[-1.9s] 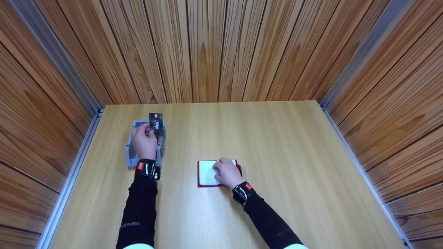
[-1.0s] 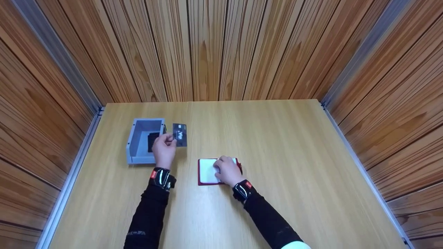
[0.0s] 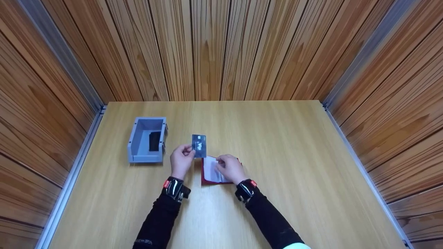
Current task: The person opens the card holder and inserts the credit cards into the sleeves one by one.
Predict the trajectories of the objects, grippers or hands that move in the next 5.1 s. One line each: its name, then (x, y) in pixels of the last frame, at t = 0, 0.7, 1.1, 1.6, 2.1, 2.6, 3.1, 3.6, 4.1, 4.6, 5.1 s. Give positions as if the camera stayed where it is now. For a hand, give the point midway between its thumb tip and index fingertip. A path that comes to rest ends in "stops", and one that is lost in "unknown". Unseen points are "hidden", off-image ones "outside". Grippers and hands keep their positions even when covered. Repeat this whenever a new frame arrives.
black VIP credit card: (199, 146) (211, 152) (214, 154) (217, 156) (219, 155) (224, 157) (225, 160) (224, 161) (223, 163) (222, 165) (222, 168)
left hand: (196, 150) (207, 155) (211, 157) (214, 159) (213, 158) (207, 161) (204, 167) (202, 171) stops
right hand: (220, 163) (224, 150) (223, 151) (225, 152) (227, 151) (232, 153) (233, 155) (232, 156) (231, 158) (230, 161) (229, 164)

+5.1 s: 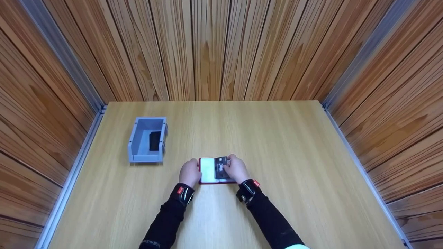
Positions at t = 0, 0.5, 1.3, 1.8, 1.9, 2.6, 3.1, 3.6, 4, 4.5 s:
black VIP credit card: (221, 168) (221, 169) (219, 169) (217, 170) (216, 169) (213, 170) (209, 171) stops
right hand: (229, 163) (228, 164) (227, 165) (225, 165) (225, 165) (222, 165) (220, 166) (219, 167) (226, 163) (233, 163)

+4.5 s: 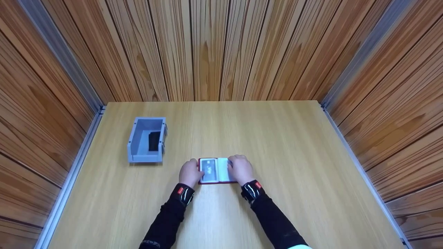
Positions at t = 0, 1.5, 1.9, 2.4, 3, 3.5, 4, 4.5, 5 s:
left hand: (204, 171) (204, 171) (204, 171) (205, 171) (205, 171) (205, 168) (219, 176) (218, 174) (217, 173)
right hand: (232, 163) (233, 165) (232, 166) (226, 167) stops

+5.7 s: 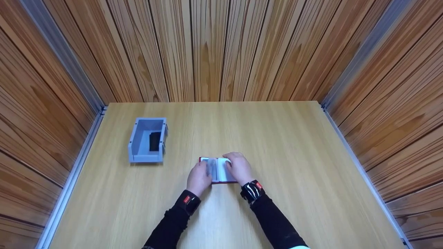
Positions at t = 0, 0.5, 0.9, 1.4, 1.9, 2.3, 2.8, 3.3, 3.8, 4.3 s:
left hand: (212, 172) (206, 170) (205, 172) (205, 172) (204, 172) (200, 165) (174, 145) (153, 144) (154, 142) (157, 143)
right hand: (229, 160) (229, 164) (229, 168) (223, 170) (220, 172) stops

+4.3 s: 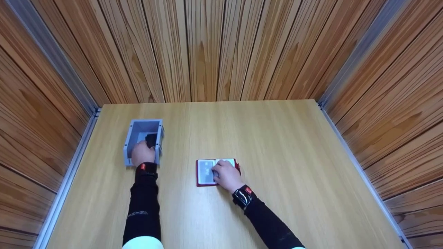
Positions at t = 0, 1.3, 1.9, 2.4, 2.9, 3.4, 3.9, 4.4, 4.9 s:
plain black credit card: (151, 142) (151, 142) (150, 141) (149, 141) (148, 142) (146, 141) (142, 134) (152, 130) (168, 134)
left hand: (153, 146) (151, 145) (151, 145) (146, 146) (147, 145) (144, 144) (139, 139) (147, 136) (164, 141)

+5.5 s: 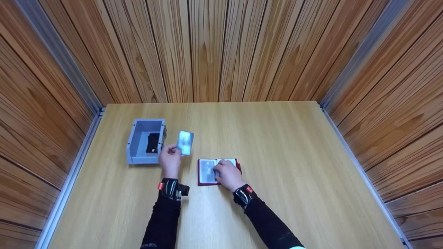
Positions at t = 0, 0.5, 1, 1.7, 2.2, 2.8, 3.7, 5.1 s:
plain black credit card: (185, 143) (194, 146) (202, 151) (213, 156) (215, 157) (216, 157) (224, 159) (222, 168)
left hand: (180, 149) (190, 153) (199, 157) (209, 162) (211, 163) (212, 162) (203, 165) (202, 170)
right hand: (218, 173) (218, 173) (219, 162) (225, 153) (225, 154) (226, 153) (233, 155) (230, 162)

